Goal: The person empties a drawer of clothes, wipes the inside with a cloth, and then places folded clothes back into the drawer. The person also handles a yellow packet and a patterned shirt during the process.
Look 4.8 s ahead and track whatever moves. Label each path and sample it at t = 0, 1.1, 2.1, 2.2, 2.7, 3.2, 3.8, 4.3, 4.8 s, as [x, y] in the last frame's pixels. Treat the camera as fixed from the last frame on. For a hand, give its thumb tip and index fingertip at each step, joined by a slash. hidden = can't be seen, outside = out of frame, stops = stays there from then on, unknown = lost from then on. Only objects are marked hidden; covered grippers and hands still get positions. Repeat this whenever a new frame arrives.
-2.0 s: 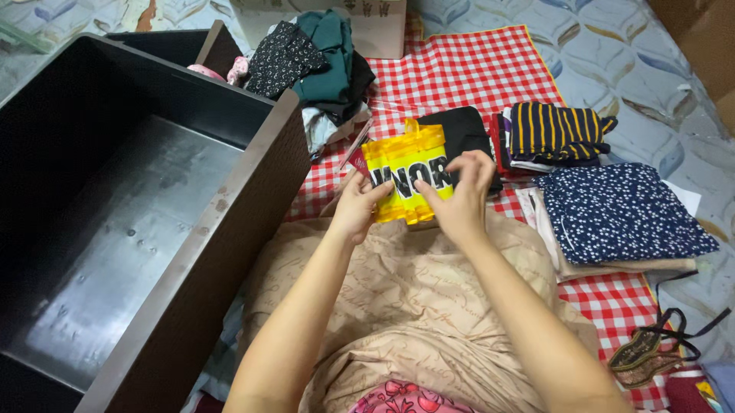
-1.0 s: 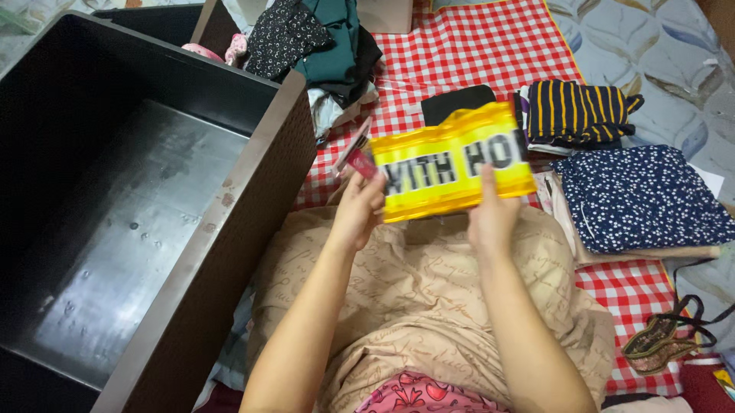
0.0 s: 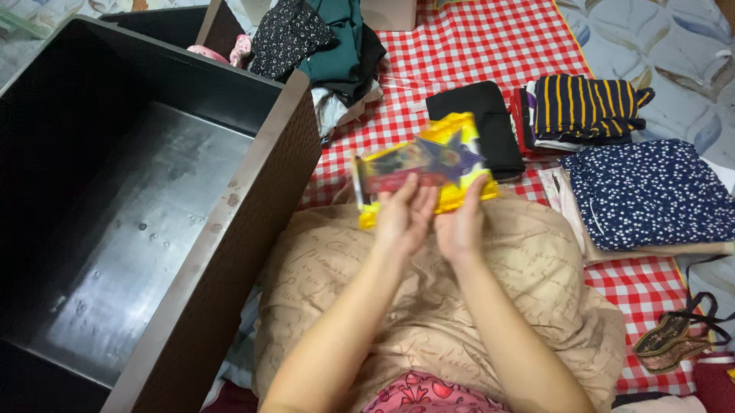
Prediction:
yellow printed packet with handles: [442, 161] [457, 154] [474, 158] [475, 156] [500, 153] [474, 159] [491, 167] [470, 188] [465, 186]
blue star acrylic trophy: [416, 166] [460, 163] [464, 163] [464, 162] [434, 202] [475, 168] [485, 170] [466, 191] [467, 189]
left hand: [417, 181]/[406, 177] [468, 246]/[382, 198] [384, 193]/[463, 215] [385, 192]/[466, 215] [393, 192]/[466, 215] [394, 195]/[466, 225] [437, 236]/[412, 188] [437, 219]/[440, 200] [445, 225]/[443, 195]
right hand: [481, 180]/[455, 163] [466, 168]/[471, 137] [531, 141]/[491, 130] [524, 144]/[491, 132] [545, 138]/[510, 121] [533, 146]/[496, 134] [505, 160]/[502, 143] [484, 171]/[476, 158] [486, 175]/[481, 152]

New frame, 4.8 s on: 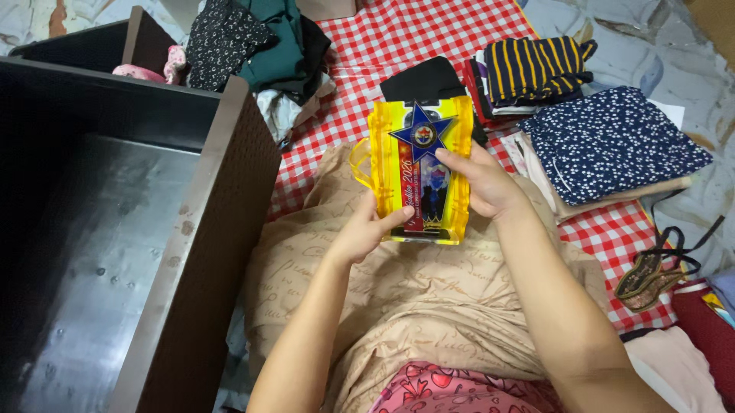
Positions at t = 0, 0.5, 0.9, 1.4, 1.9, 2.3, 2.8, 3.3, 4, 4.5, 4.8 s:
yellow printed packet with handles: [420, 170] [516, 155] [659, 196] [625, 251] [614, 264] [632, 257] hidden hidden hidden hidden hidden
blue star acrylic trophy: [423, 172] [516, 160] [665, 198] [628, 252] [605, 277] [631, 262] hidden hidden hidden hidden hidden
left hand: [411, 210]/[405, 181] [467, 174]/[461, 146] [529, 177]/[515, 149] [523, 188]/[509, 164] [475, 177]/[469, 161] [349, 167]/[318, 141] outside outside outside outside outside
right hand: [441, 154]/[433, 132] [511, 182]/[530, 131] [645, 221]/[689, 190] [627, 257]/[662, 253] [622, 233]/[658, 230] [498, 136]/[492, 118] [149, 153]/[164, 156] [114, 212]/[71, 211] outside outside [43, 311]/[38, 318]

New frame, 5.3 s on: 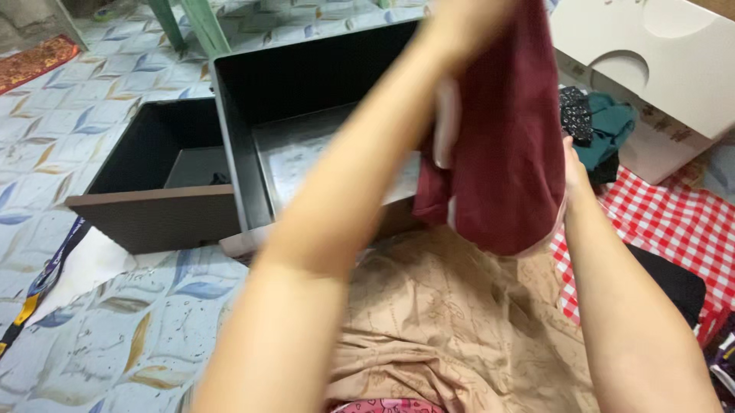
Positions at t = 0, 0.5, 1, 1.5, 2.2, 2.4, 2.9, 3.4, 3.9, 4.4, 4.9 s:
large black drawer with brown front: [333, 132] [339, 136] [295, 128] [275, 127] [263, 175] [237, 210] [250, 207] [274, 197] [252, 199] [242, 204] [226, 215]
maroon cloth with white trim: [500, 132] [468, 189] [416, 199] [386, 195] [232, 281] [344, 223] [292, 292] [142, 368] outside [272, 173] [287, 174]
left hand: [531, 25]/outside [507, 183]/[522, 140] [445, 195]/[463, 162] [423, 193]/[426, 157] [216, 270]/[206, 245] [351, 202]/[346, 172] [333, 289]/[332, 257] outside/[21, 402] outside [274, 140]/[261, 139] [349, 160]/[334, 144]
right hand: [575, 130]/[545, 133] [534, 132]/[514, 138] [476, 153]/[476, 155] [435, 147]/[439, 165] [417, 163]/[433, 180] [408, 161]/[428, 177] [407, 165]/[424, 178] [397, 168]/[416, 178] [388, 174]/[408, 167] [395, 157]/[394, 147] [394, 159]/[393, 149]

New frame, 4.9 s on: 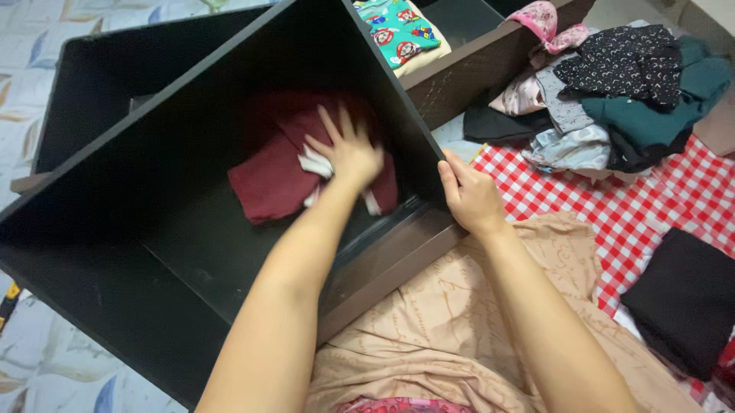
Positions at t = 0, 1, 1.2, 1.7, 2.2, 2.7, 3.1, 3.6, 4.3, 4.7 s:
large black drawer with brown front: [235, 201] [234, 219] [228, 216] [224, 215] [208, 235] [197, 239] [193, 249] [197, 231] [205, 231] [205, 231]
maroon cloth with white trim: [304, 161] [205, 269] [273, 229] [353, 199] [279, 247] [390, 152] [335, 157] [327, 171] [343, 217] [343, 217]
left hand: [379, 146]/[362, 123] [270, 296]/[282, 279] [307, 239]/[315, 219] [408, 225]/[404, 198] [312, 223]/[309, 206] [396, 128]/[375, 104] [314, 104]/[276, 88] [312, 129]/[280, 114] [300, 140]/[251, 95] [220, 183]/[137, 160]
right hand: [443, 165]/[441, 149] [438, 164]/[441, 148] [441, 163]/[442, 147] [432, 167]/[447, 147] [438, 170]/[434, 148] [440, 170]/[436, 149] [449, 159]/[489, 133] [410, 151]/[425, 116] [464, 118]/[492, 76] [458, 130]/[480, 84]

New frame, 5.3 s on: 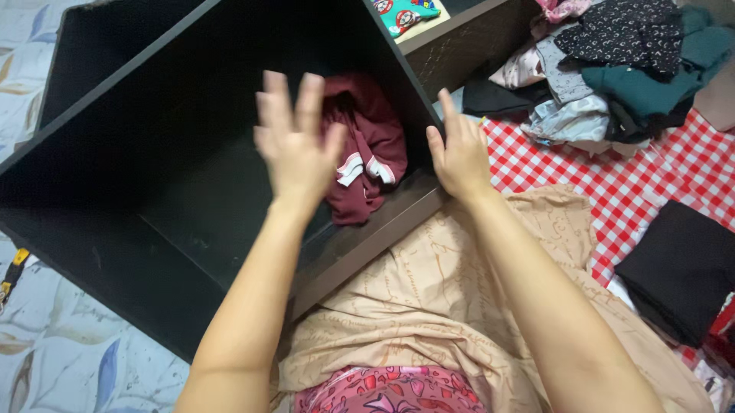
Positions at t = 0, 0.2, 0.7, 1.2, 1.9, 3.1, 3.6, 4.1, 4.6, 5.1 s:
large black drawer with brown front: [224, 178] [229, 169] [235, 156] [238, 163] [242, 144] [256, 172] [237, 162] [237, 164] [244, 170] [234, 165]
maroon cloth with white trim: [362, 147] [351, 138] [297, 142] [408, 48] [361, 115] [198, 219] [339, 131] [339, 179] [231, 236] [321, 213]
left hand: [345, 134]/[315, 81] [398, 175]/[394, 127] [317, 146]/[320, 118] [406, 93]/[414, 55] [401, 138]/[376, 112] [166, 159]/[153, 139] [404, 132]/[376, 88] [389, 188]/[407, 174] [257, 252]/[269, 239] [429, 190]/[429, 177]
right hand: [431, 130]/[446, 95] [434, 126]/[440, 102] [443, 125]/[446, 102] [452, 142]/[450, 124] [452, 139]/[451, 121] [450, 134]/[452, 113] stops

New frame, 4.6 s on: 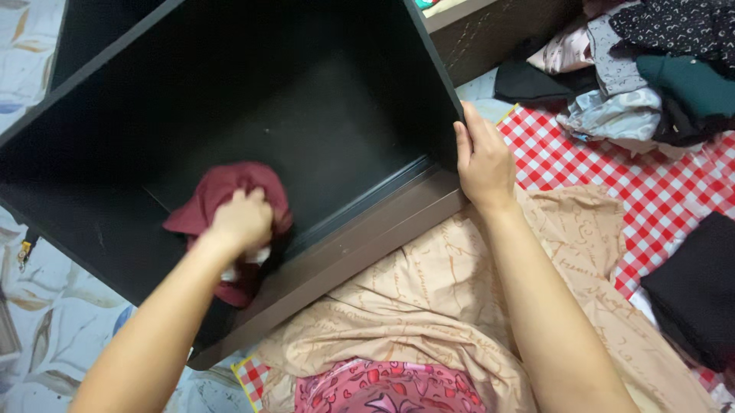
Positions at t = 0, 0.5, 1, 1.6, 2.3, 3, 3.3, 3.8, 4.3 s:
large black drawer with brown front: [235, 155] [228, 149] [233, 150] [234, 168] [236, 170] [225, 156] [223, 158] [221, 162] [236, 172]
maroon cloth with white trim: [232, 218] [325, 198] [328, 205] [284, 232] [282, 178] [300, 198] [300, 204] [290, 202] [242, 246]
left hand: [266, 233]/[278, 220] [443, 178]/[445, 164] [435, 175]/[439, 154] [375, 213]/[381, 187] [299, 127]/[268, 76] [421, 166]/[422, 158] [437, 164]/[426, 151] [400, 203]/[398, 156] [290, 264]/[307, 236]
right hand: [458, 123]/[462, 99] [463, 123]/[467, 98] [462, 126]/[467, 103] [456, 134]/[465, 132] stops

